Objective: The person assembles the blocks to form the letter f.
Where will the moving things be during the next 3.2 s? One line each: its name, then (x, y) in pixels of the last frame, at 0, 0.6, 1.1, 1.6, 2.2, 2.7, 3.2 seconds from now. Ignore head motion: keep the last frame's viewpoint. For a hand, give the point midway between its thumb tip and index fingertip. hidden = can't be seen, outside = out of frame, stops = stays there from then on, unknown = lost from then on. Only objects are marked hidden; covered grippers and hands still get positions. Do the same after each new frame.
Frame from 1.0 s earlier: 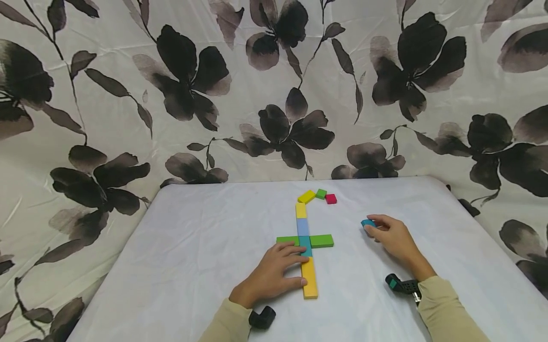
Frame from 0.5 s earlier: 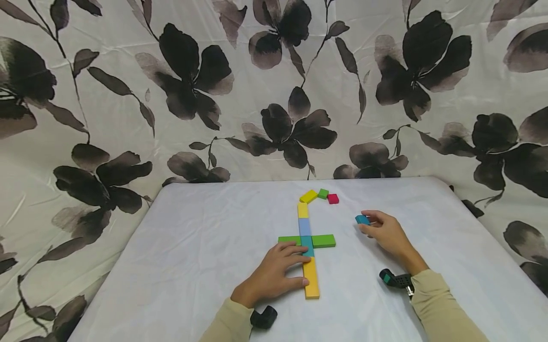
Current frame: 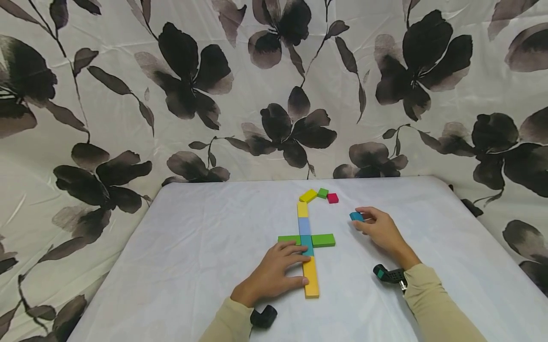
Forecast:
small blue block: (356, 217) (352, 214) (351, 211) (346, 208) (342, 205) stops
right hand: (345, 214) (341, 212) (341, 209) (335, 206) (331, 204) stops

